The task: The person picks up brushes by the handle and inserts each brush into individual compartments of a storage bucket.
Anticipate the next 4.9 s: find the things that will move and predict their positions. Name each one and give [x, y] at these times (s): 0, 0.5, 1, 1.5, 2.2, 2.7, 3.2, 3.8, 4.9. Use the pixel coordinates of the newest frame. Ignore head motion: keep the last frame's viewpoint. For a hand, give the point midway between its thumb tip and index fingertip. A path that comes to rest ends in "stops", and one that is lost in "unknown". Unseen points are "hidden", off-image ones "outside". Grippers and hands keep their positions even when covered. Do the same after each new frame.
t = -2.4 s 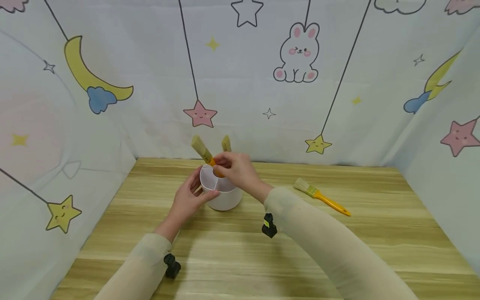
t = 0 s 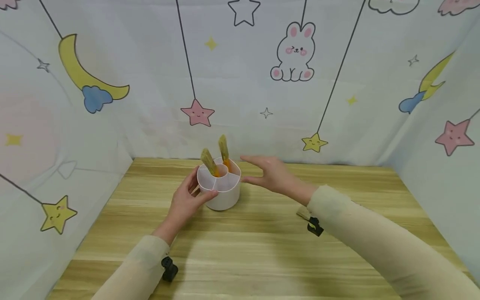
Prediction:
orange-handled paintbrush: [307, 217] [307, 217] [307, 217] [307, 217] [325, 221] [323, 221] [318, 221] [316, 220] [313, 218]
right hand: [238, 169] [267, 172] [287, 182] [305, 201] [321, 221] [319, 224] [311, 224] [312, 222] [307, 217]

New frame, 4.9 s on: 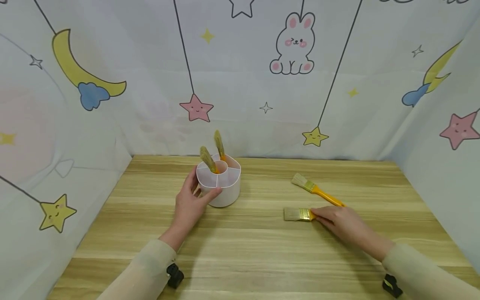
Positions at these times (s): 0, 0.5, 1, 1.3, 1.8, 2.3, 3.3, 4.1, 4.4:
orange-handled paintbrush: [313, 215] [298, 193] [275, 180] [259, 170] [236, 155] [224, 149] [226, 157] [230, 165] [230, 167]
right hand: [308, 213] [293, 194] [271, 180] [255, 172] [232, 157] [221, 148] [223, 156] [227, 166] [227, 168]

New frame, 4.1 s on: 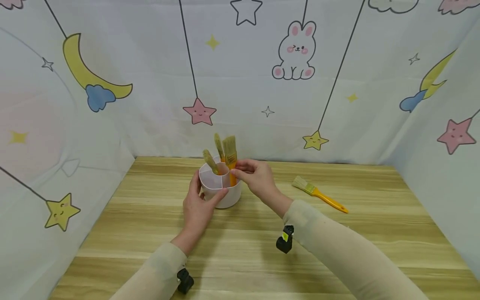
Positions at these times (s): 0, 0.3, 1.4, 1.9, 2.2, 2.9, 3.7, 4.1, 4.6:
orange-handled paintbrush: [232, 167] [233, 171] [231, 177] [241, 179] stops
orange-handled paintbrush: [317, 193] [317, 193] [317, 193] [317, 193] [317, 193] [317, 193] [317, 193] [317, 193] [331, 191]
right hand: [229, 168] [229, 169] [229, 170] [236, 167] [247, 168] [276, 172] [296, 176] [304, 182] [308, 191]

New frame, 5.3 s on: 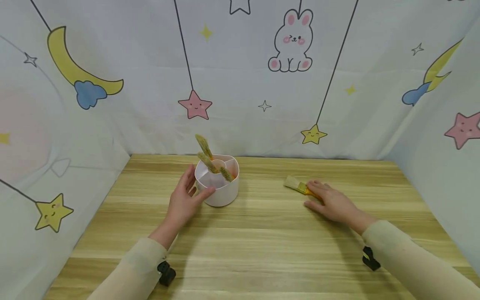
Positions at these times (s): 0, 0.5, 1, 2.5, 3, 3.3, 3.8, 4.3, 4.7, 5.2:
orange-handled paintbrush: [310, 192] [306, 191] [304, 190] [305, 186] [295, 179] [283, 182] [274, 183] [269, 193] [247, 189] [223, 178]
right hand: [301, 192] [299, 190] [300, 190] [297, 188] [289, 182] [278, 182] [267, 186] [258, 191] [239, 186] [219, 176]

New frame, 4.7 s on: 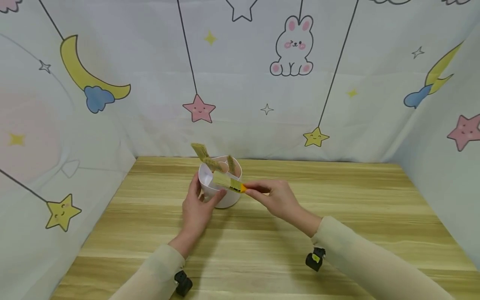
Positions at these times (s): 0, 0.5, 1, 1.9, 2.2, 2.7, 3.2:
orange-handled paintbrush: [244, 188] [225, 179] [213, 167] [205, 163] [209, 166] [213, 171] [218, 177]
right hand: [241, 188] [222, 178] [210, 169] [203, 164] [206, 167] [210, 172] [215, 178]

